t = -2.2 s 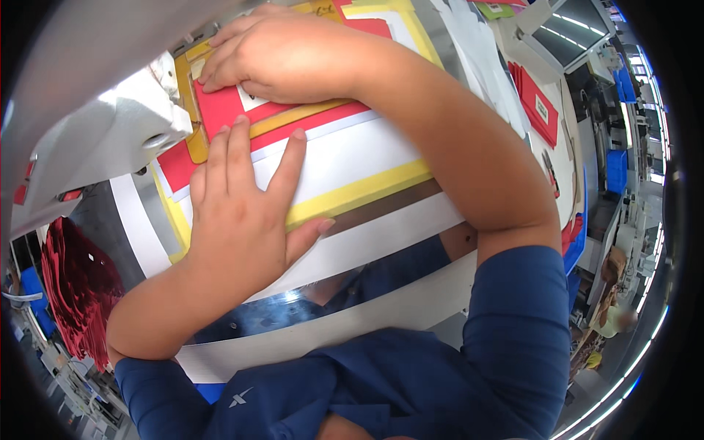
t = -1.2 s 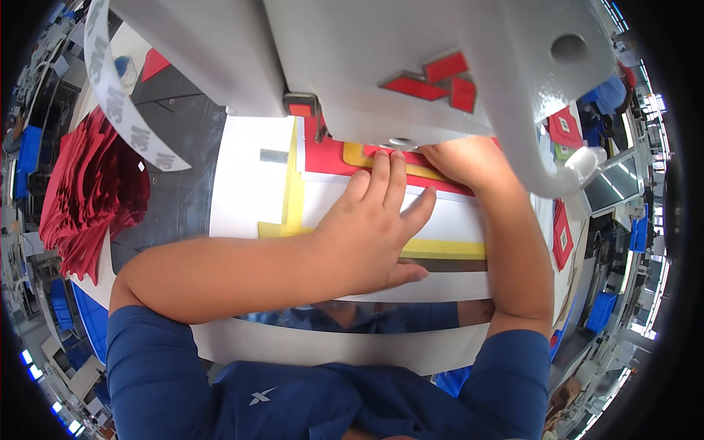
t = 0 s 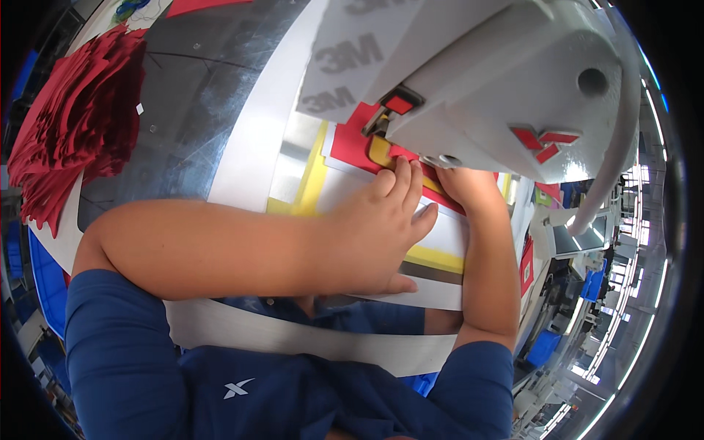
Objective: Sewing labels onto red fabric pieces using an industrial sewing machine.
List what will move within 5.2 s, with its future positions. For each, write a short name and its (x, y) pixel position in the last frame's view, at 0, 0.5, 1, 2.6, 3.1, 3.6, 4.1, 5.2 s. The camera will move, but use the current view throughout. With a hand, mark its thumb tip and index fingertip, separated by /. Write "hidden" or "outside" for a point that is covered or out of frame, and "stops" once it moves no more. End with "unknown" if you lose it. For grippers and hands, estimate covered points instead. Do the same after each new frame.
red fabric panel with labelled pocket: (424, 170) (407, 181) (402, 189) (421, 200) (428, 203) (433, 202) hidden (402, 196)
left hand: (409, 274)/(430, 201) (392, 314)/(418, 244) (373, 320)/(409, 256) (371, 263)/(418, 204) (407, 237)/(436, 177) (423, 225)/(443, 177) (408, 222)/(444, 186) (369, 239)/(393, 180)
right hand: (430, 152)/(430, 142) (419, 180)/(409, 169) (418, 182)/(400, 161) (461, 204)/(467, 195) (460, 205)/(463, 192) (462, 204)/(466, 198) (440, 229)/(447, 217) (442, 220)/(452, 191)

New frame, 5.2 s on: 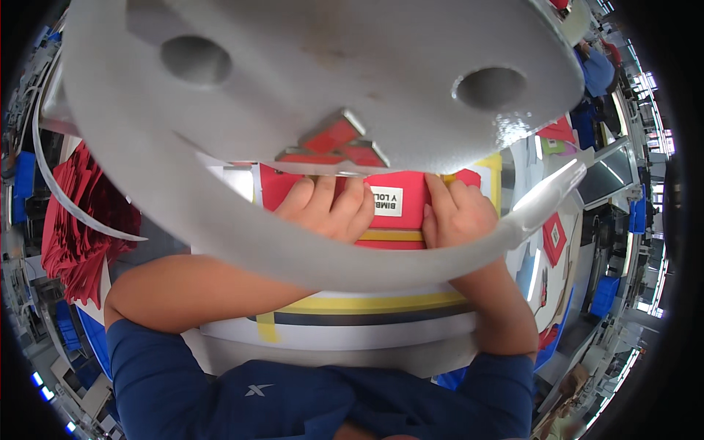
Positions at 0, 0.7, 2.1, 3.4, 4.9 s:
red fabric panel with labelled pocket: (376, 201) (362, 202) (343, 211) (340, 203) hidden
left hand: (355, 253)/(358, 189) (343, 264)/(347, 196) (333, 220)/(342, 188) (321, 221)/(334, 183) (301, 188)/(309, 155)
right hand: (431, 212)/(431, 178) (409, 205)/(410, 176) (366, 254)/(368, 217) (376, 273)/(370, 263) (361, 251)/(358, 242)

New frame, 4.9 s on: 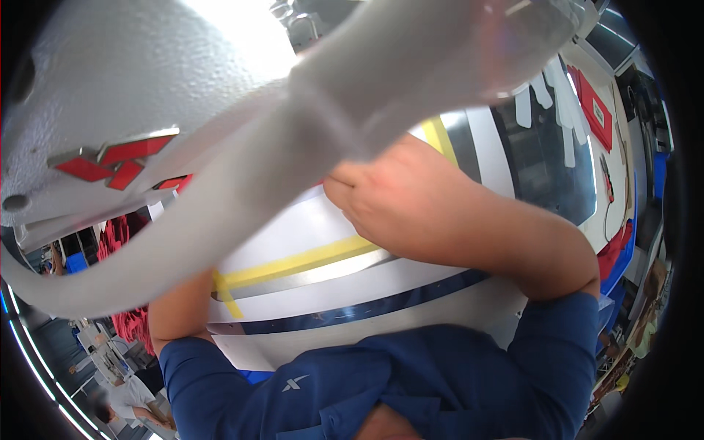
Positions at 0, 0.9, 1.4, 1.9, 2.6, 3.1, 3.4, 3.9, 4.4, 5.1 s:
red fabric panel with labelled pocket: hidden hidden (276, 143) (330, 90) (232, 166) (218, 171) (201, 201) (153, 336) (220, 373) hidden
left hand: (279, 161)/(273, 125) (262, 138)/(265, 100) (191, 143)/(184, 129) (234, 108)/(237, 97) (187, 220)/(176, 202) (231, 202)/(228, 189) (186, 228)/(184, 204) (141, 356)/(132, 342) (201, 380)/(201, 376) (221, 238)/(198, 210)
right hand: (361, 203)/(357, 194) (362, 197)/(353, 177) (360, 213)/(350, 193) (367, 225)/(353, 208) (366, 216)/(353, 204) (371, 212)/(362, 206) (368, 214)/(362, 210) (378, 185)/(371, 179) (383, 173)/(376, 167) (550, 101)/(557, 99)

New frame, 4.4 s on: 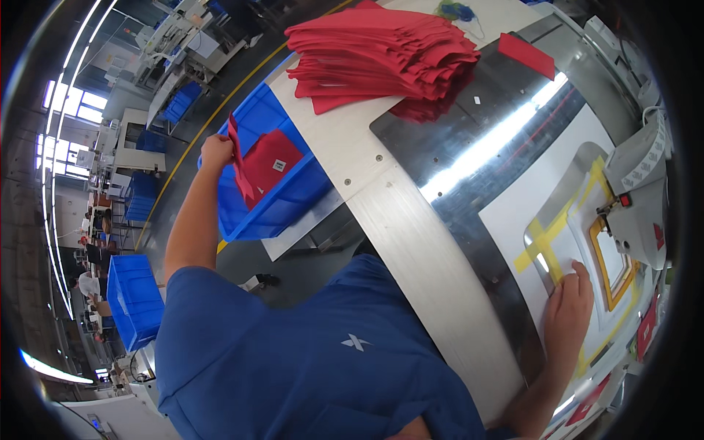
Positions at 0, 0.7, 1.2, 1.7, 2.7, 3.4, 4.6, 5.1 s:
white backing strip: hidden hidden (590, 382) (602, 376) (576, 268) hidden hidden hidden
left hand: (228, 142)/(230, 141) (524, 187)/(545, 167) (550, 308)/(575, 300) (548, 310)/(573, 303) (523, 339)/(557, 320) (533, 320)/(575, 291) (543, 323)/(585, 294) (544, 325)/(584, 294)
right hand: (564, 290)/(566, 284) (596, 369)/(597, 372) (598, 384)/(597, 388) (610, 370)/(605, 374) (580, 279)/(581, 283) (600, 313)/(605, 312) (598, 310)/(611, 300) (594, 305)/(604, 293)

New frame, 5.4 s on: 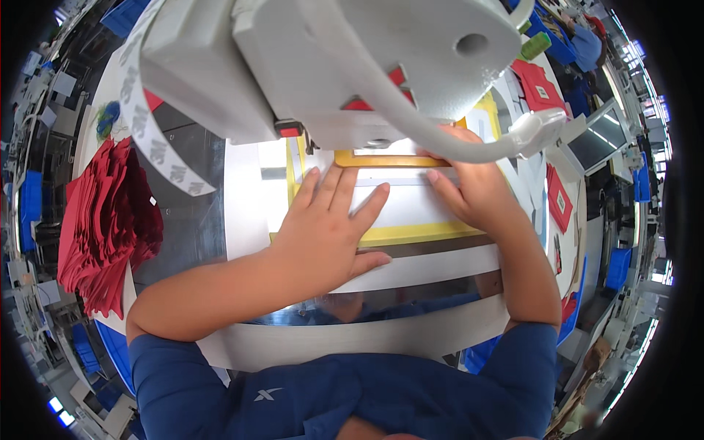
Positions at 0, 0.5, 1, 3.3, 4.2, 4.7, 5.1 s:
plain red fabric panel: hidden (66, 229) (76, 221) (408, 150) (443, 173) (376, 109) (396, 153)
left hand: (382, 257)/(384, 188) (151, 245)/(140, 227) (73, 255)/(70, 236) (340, 249)/(313, 163) (340, 290)/(326, 208) (328, 289)/(327, 210) (348, 277)/(345, 205)
right hand: (436, 172)/(435, 150) (415, 171)/(398, 148) (446, 174)/(437, 143) (462, 212)/(475, 174) (463, 229)/(477, 215) (468, 212)/(478, 210) (476, 220)/(487, 212)

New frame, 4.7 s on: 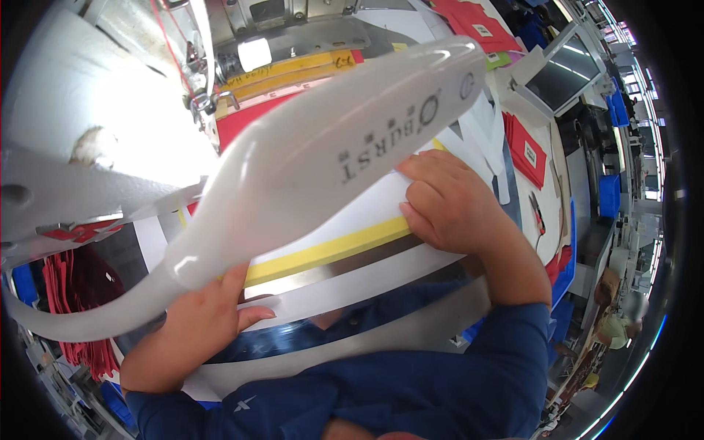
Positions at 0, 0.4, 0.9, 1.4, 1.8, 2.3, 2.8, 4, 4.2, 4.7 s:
plain red fabric panel: (259, 119) (300, 159) (294, 158) (312, 150) (281, 188) stops
small red pocket with white label: (528, 153) (528, 153) (528, 153) (528, 153) (524, 147) (535, 140) hidden (249, 161) (245, 163) (260, 154)
left hand: (270, 318)/(244, 242) (286, 303)/(258, 233) (280, 302)/(250, 237) (265, 240)/(236, 167) (217, 256)/(187, 186) (283, 263)/(263, 217) (258, 244)/(242, 203) (247, 244)/(228, 182) (245, 242)/(232, 181) (253, 245)/(228, 180)
right hand: (406, 205)/(417, 200) (421, 208)/(432, 198) (413, 208)/(422, 196) (399, 213)/(406, 194) (529, 146)/(528, 132) (545, 139)/(544, 129) (293, 121)/(281, 108) (243, 134)/(232, 125) (250, 138)/(240, 131) (249, 134)/(239, 130)

